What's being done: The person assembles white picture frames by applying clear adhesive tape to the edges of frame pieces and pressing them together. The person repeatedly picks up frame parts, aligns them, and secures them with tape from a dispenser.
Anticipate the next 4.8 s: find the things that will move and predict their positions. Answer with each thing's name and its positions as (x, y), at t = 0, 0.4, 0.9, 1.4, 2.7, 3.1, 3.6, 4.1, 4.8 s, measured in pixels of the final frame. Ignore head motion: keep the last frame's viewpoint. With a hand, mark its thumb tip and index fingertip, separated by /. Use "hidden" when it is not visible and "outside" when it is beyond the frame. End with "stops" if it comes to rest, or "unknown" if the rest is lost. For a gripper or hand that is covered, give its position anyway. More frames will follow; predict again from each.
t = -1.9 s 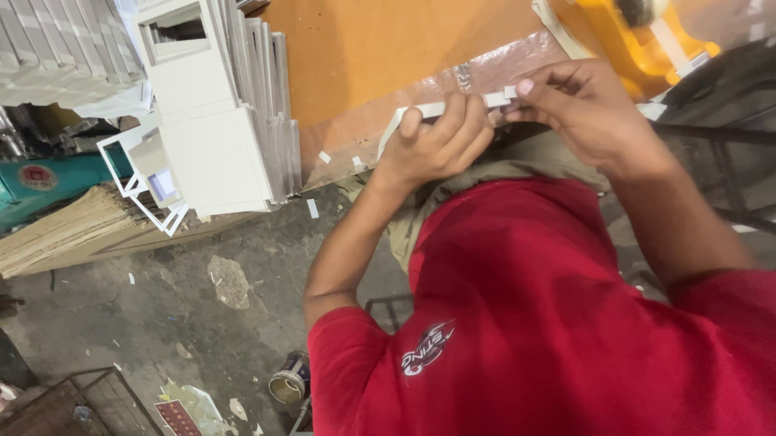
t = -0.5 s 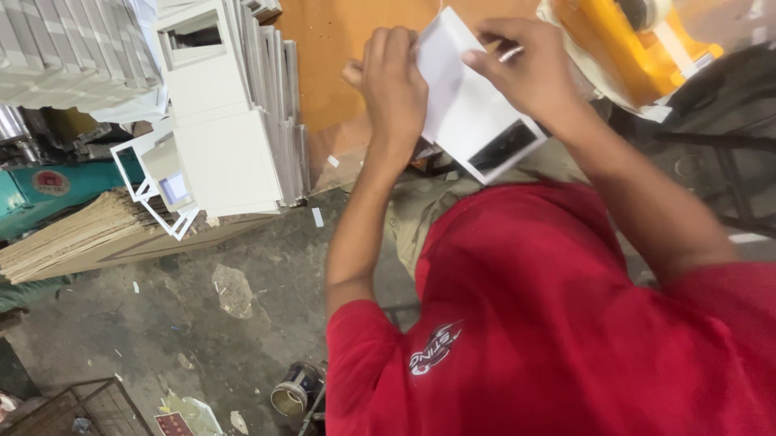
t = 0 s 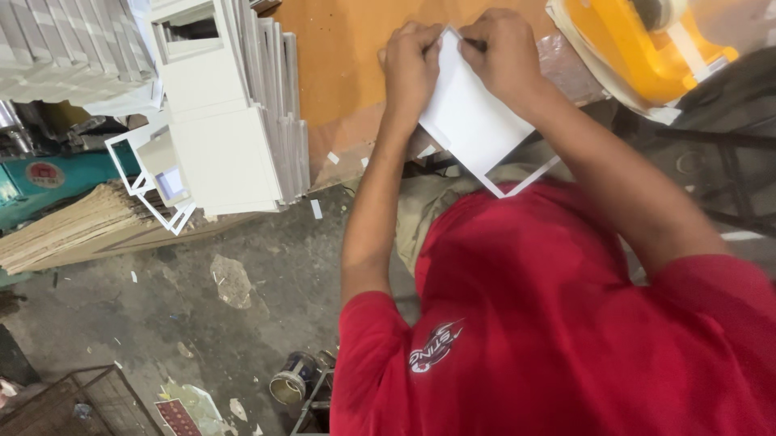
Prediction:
white cardboard frame piece with window: (479, 119) (475, 113) (492, 108) (455, 88) stops
left hand: (438, 40)/(441, 27) (442, 35)/(449, 15) (434, 45)/(438, 31) (367, 108)/(363, 99) (374, 103)/(373, 95) stops
right hand: (462, 45)/(463, 37) (464, 43)/(463, 32) (451, 44)/(458, 41) (702, 35)/(705, 42) (719, 92)/(710, 105) (750, 94)/outside (696, 71)/(706, 70) (708, 93)/(725, 92) (703, 95)/(711, 90)

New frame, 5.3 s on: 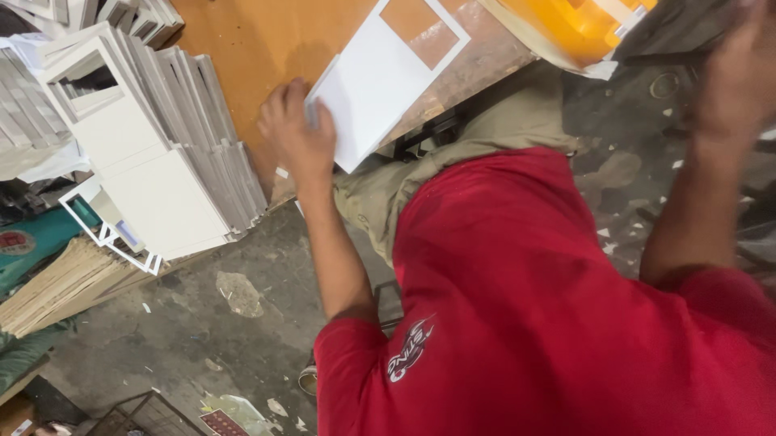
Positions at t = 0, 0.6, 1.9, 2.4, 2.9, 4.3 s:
white cardboard frame piece with window: (382, 75) (351, 64) (347, 120) (343, 112) (339, 113) (355, 106)
small piece of tape: hidden hidden (425, 71) (368, 93) (342, 94) (353, 82)
left hand: (320, 103)/(303, 84) (315, 72)/(308, 51) (299, 121)/(292, 116) (331, 124)/(320, 118) (330, 126)/(316, 118) (327, 123)/(312, 125)
right hand: (746, 20)/outside (413, 111)/(443, 19) (471, 97)/(429, 21) (367, 78)/(346, 38) (346, 90)/(298, 43) (357, 76)/(380, 62)

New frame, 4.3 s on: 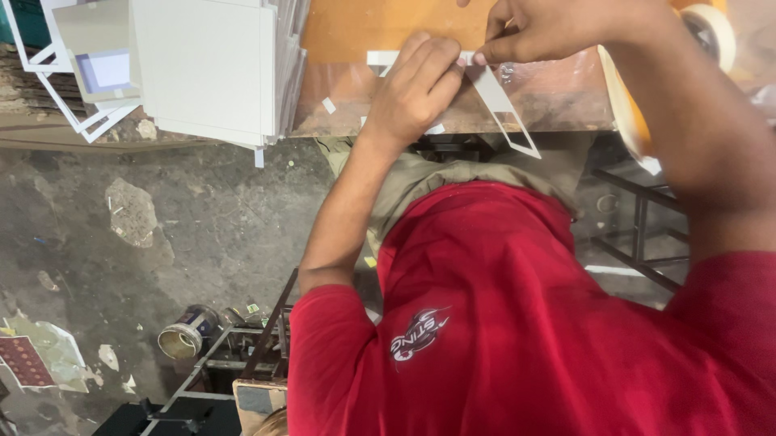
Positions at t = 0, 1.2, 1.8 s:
right hand: (484, 54)/(501, 55) (490, 51)/(495, 42) (477, 59)/(497, 5)

